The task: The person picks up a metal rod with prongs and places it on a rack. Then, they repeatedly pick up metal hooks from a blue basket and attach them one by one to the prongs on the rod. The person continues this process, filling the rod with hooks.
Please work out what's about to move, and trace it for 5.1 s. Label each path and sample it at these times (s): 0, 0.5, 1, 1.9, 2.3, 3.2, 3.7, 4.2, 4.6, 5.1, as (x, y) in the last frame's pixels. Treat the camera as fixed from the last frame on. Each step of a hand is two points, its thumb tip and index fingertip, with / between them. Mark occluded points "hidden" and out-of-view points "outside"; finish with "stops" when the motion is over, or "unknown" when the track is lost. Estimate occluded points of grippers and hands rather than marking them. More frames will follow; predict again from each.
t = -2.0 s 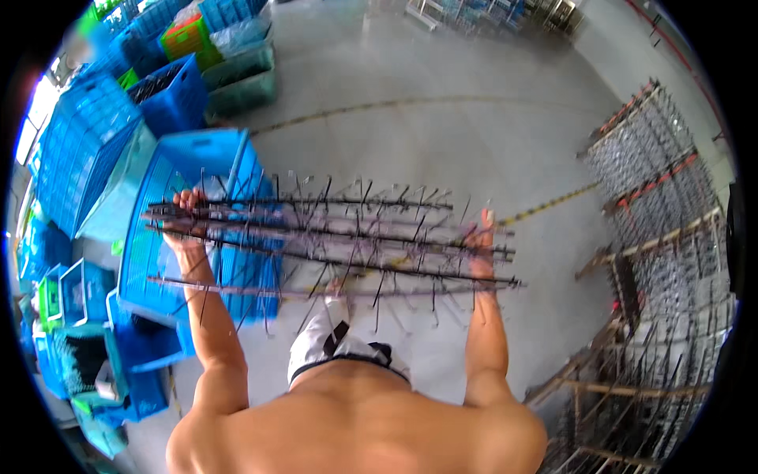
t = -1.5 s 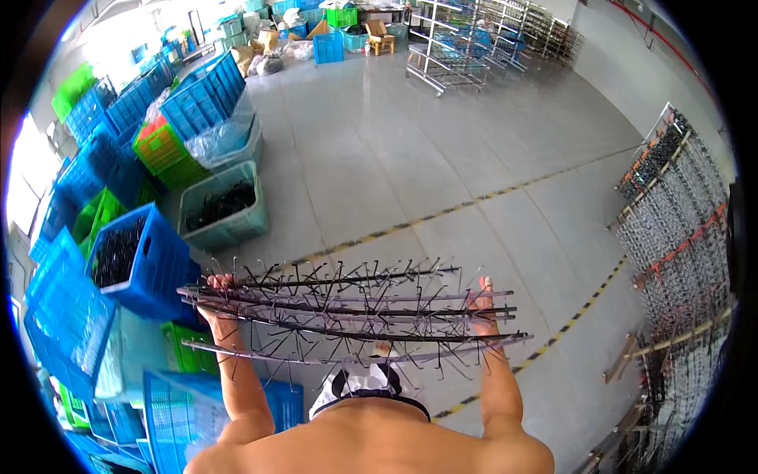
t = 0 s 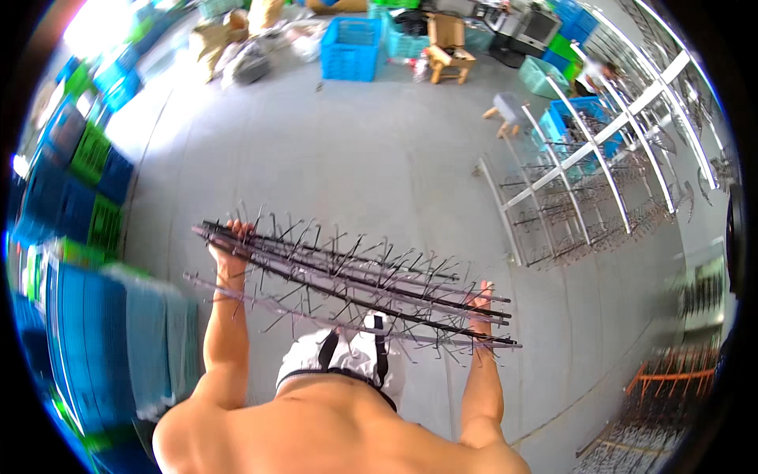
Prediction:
purple pronged metal rod: (346, 328) (384, 193) (396, 148) (395, 164) (409, 157) (411, 126) (430, 111) (533, 128) (522, 157) (525, 159)
bundle of dark pronged rods: (352, 282) (414, 114) (425, 92) (412, 124) (422, 119) (451, 106) stops
left hand: (221, 230)/(233, 230) (316, 102)/(322, 106) (361, 81)/(364, 86) (366, 104)/(373, 108) (365, 106)/(367, 110) (334, 124)/(333, 127) (346, 105)/(346, 106) (433, 61)/(432, 62) (484, 80)/(482, 82) (533, 116)/(531, 117)
right hand: (472, 300)/(484, 286) (479, 188)/(480, 189) (460, 160)/(467, 162) (446, 188)/(449, 190) (452, 181)/(452, 183) (449, 130)/(453, 135) (461, 111)/(464, 117) (505, 110)/(502, 115) (498, 118)/(492, 121) (501, 125)/(497, 127)

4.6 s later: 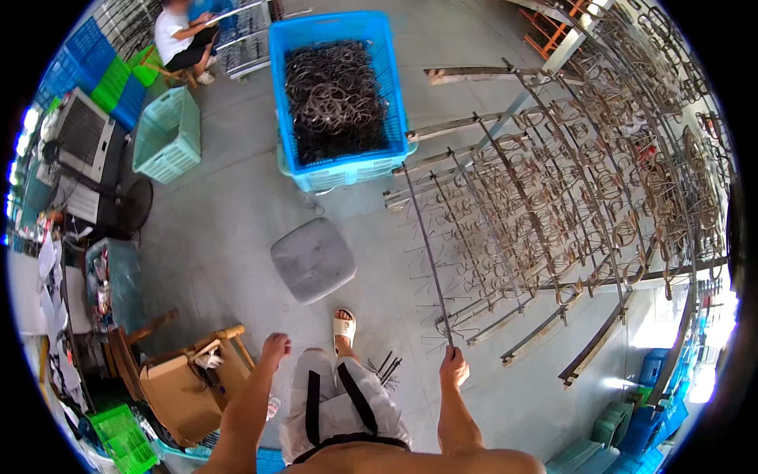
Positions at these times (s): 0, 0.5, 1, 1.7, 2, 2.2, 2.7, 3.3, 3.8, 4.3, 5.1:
purple pronged metal rod: (429, 255) (417, 243) (411, 262) (432, 276) stops
blue basket of eyeglass frames: (338, 92) (338, 92) (338, 92) (316, 109) stops
brown eyeglass frame: hidden hidden hidden hidden hidden hidden hidden (315, 158) (445, 313) (467, 354) (470, 349)
small metal scraper blade: hidden hidden hidden hidden hidden hidden hidden hidden (418, 330) (453, 366) hidden
left hand: (283, 333)/(285, 334) (348, 222)/(346, 226) (367, 173)/(379, 162) (357, 162)/(361, 153) (316, 108)/(311, 87) (309, 110)/(302, 98) (318, 138)/(314, 136) (317, 153)/(320, 147) (294, 164)/(314, 159) (314, 132)/(321, 121) (372, 177)/(378, 173)
right hand: (450, 345)/(452, 351) (450, 332)/(452, 338) (454, 339)/(459, 341) (451, 379)/(464, 386) (394, 308)/(403, 306) (357, 263)/(357, 266) (371, 257)/(374, 260) (327, 174)/(340, 161) (434, 329)/(439, 325) (459, 370)/(462, 366) (460, 366)/(464, 362)

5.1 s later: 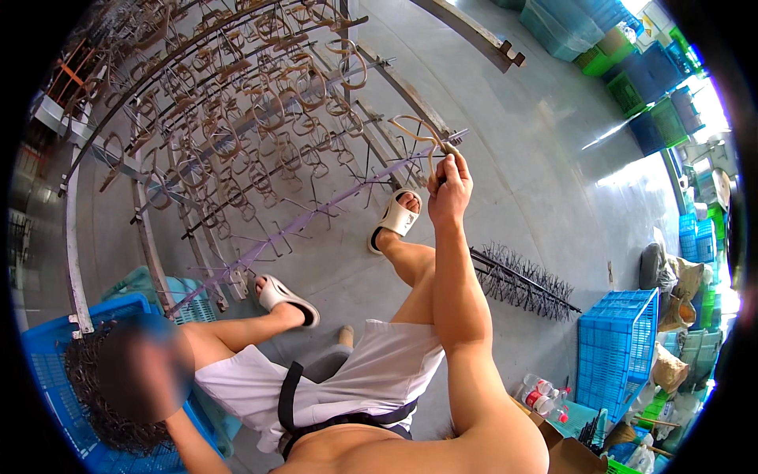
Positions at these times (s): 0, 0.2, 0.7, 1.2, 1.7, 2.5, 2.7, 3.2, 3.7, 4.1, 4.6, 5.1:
purple pronged metal rod: (315, 213) (315, 213) (320, 214) (317, 215) (316, 218) (306, 216) (301, 220) stops
brown eyeglass frame: (420, 140) (420, 138) (424, 136) (418, 138) (398, 147) (407, 144) (407, 145) (407, 145) (406, 154) stops
brown eyeglass frame: hidden hidden hidden (154, 330) (151, 325) (151, 324) (153, 338) (150, 326) (240, 352) (359, 178) (372, 168) (367, 166)
left hand: (148, 341)/(143, 330) (175, 324)/(172, 313) (171, 314)/(172, 310) (169, 318)/(174, 311) (168, 315)/(172, 309) (166, 317)/(170, 308) (165, 328)/(168, 317) (163, 316)/(168, 308) (234, 354)/(234, 342) (161, 353)/(158, 345) (157, 372)/(146, 369) (154, 375)/(136, 357)
right hand: (451, 157)/(443, 150) (450, 154)/(442, 147) (454, 153)/(447, 148) (447, 155)/(441, 148) (426, 164)/(420, 156) (435, 154)/(431, 145) (435, 158)/(432, 148) (433, 158)/(434, 149) (265, 341)/(257, 325) (383, 219)/(382, 201) (397, 185)/(393, 172) (393, 184)/(389, 170)

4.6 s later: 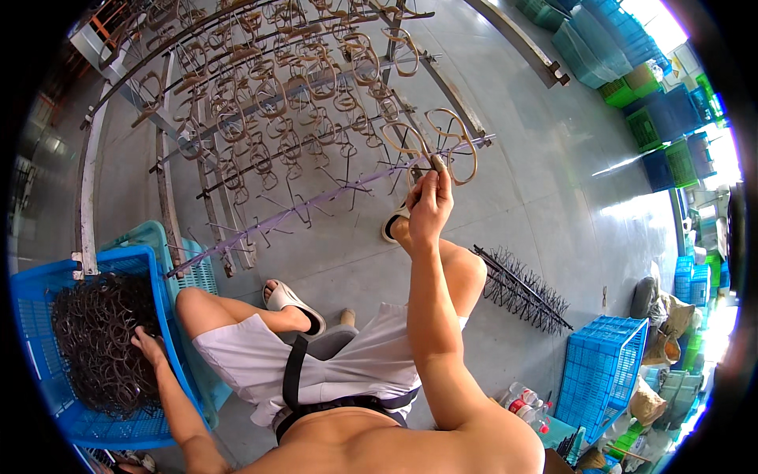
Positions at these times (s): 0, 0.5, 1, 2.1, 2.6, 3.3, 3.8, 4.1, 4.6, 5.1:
brown eyeglass frame: (409, 152) (405, 149) (402, 149) (399, 149) (385, 156) (390, 150) (390, 150) (400, 147) (403, 156) (403, 156)
brown eyeglass frame: hidden hidden hidden hidden hidden hidden (137, 315) (121, 326) (236, 347) (300, 317)
brown eyeglass frame: hidden hidden hidden hidden hidden hidden hidden hidden (231, 386) (277, 352)
small metal scraper blade: (435, 165) (430, 161) (428, 160) (424, 161) (408, 167) (412, 163) (413, 162) (424, 158) (229, 325) (281, 269)
left hand: (149, 335)/(137, 332) (147, 337)/(130, 317) (146, 336)/(134, 318) (150, 328)/(151, 325) (151, 326)/(151, 324) (149, 326)/(148, 327) (145, 321)/(145, 322) (133, 337)/(134, 332) (238, 357)/(249, 346) (267, 358)/(264, 353)
right hand: (430, 171)/(428, 159) (427, 170)/(424, 156) (430, 168)/(424, 156) (422, 171)/(419, 155) (410, 175)/(405, 159) (412, 173)/(408, 157) (412, 171)/(408, 158) (414, 167)/(420, 155) (243, 334)/(236, 320) (311, 298)/(315, 292)

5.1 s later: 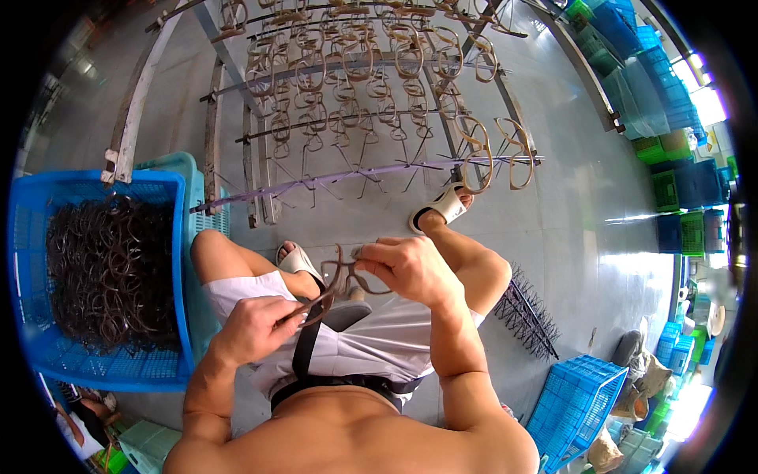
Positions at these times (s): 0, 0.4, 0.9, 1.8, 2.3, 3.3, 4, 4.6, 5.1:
brown eyeglass frame: (355, 277) (401, 184) (423, 150) (407, 158) (408, 156) (417, 160) stops
brown eyeglass frame: (310, 310) (262, 283) (246, 231) (269, 238) (292, 238) (337, 207) (362, 162) (350, 168) (348, 168)
small metal scraper blade: (343, 226) (395, 195) (446, 167) (426, 166) (428, 163) hidden (385, 172) (371, 173) (367, 170)
left hand: (299, 314)/(295, 309) (217, 260)/(231, 252) (222, 248)/(240, 245) (229, 260)/(252, 258) (251, 259)/(275, 257) (213, 235)/(215, 216) (166, 269)/(155, 259) (167, 272)/(166, 266) (146, 261)/(146, 255)
right hand: (364, 262)/(369, 257) (448, 198)/(443, 194) (442, 176)/(436, 168) (422, 176)/(420, 165) (426, 175)/(424, 163) (384, 220)/(372, 217) (382, 183)/(378, 169) (364, 185)/(362, 178) (362, 184)/(361, 175)

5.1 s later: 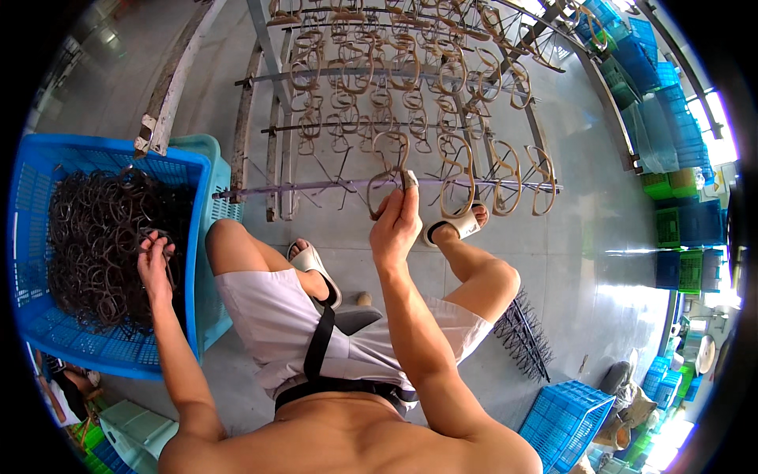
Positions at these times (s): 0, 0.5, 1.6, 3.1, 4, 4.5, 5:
brown eyeglass frame: (154, 243) (185, 225) (354, 179) (332, 179) stops
brown eyeglass frame: hidden (195, 237) (242, 259) (239, 251) (265, 300) (291, 181) (293, 179)
small metal scraper blade: (405, 180) (413, 179) (377, 189) (349, 186) (310, 252) (314, 190) (312, 188)
left hand: (157, 240)/(158, 234) (176, 246)/(184, 234) (229, 263)/(244, 247) (225, 257)/(243, 252) (270, 299)/(278, 285) (177, 241)/(168, 236) (170, 242)/(168, 244)
right hand: (399, 192)/(398, 183) (405, 189)/(405, 179) (365, 203)/(368, 193) (341, 198)/(344, 182) (309, 263)/(316, 232) (305, 204)/(307, 196) (303, 197)/(305, 190)

